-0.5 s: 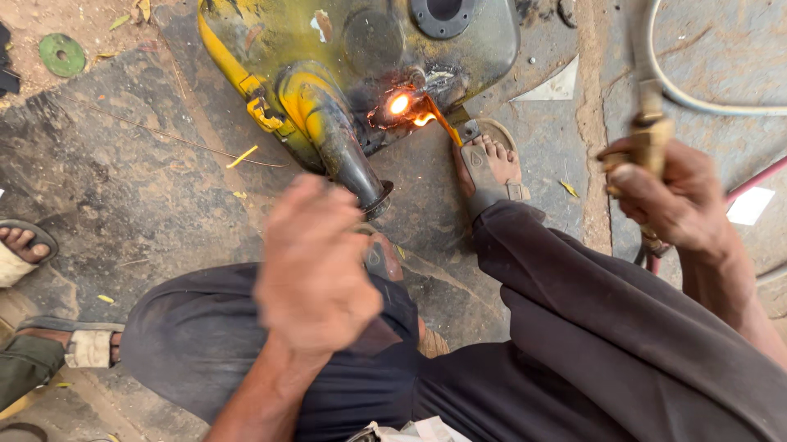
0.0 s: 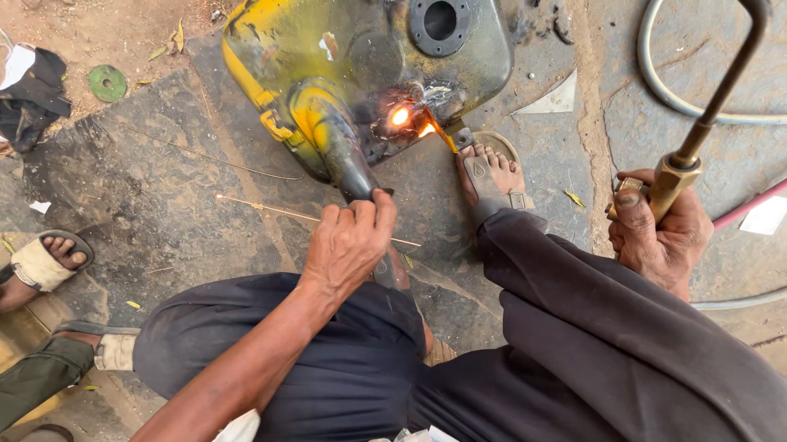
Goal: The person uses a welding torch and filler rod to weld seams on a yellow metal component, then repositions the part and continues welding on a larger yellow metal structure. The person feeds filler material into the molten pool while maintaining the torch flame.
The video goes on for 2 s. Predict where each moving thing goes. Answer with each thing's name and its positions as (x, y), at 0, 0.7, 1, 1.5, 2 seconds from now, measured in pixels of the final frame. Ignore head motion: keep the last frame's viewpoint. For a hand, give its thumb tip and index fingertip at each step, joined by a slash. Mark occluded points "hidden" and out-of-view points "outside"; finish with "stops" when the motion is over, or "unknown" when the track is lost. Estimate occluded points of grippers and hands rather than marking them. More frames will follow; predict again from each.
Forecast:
yellow and black metal fuel tank: (366, 71) (364, 17) outside (110, 18) (109, 13)
brass welding torch: (676, 172) (700, 174) (691, 184) (767, 215) outside
left hand: (371, 213)/(377, 185) (306, 149)/(298, 98) (134, 59)/(106, 2) outside (55, 154)/outside
right hand: (631, 194)/(628, 186) (653, 192)/(650, 188) (643, 199)/(639, 193) (623, 191)/(618, 188) (780, 291)/(765, 276)

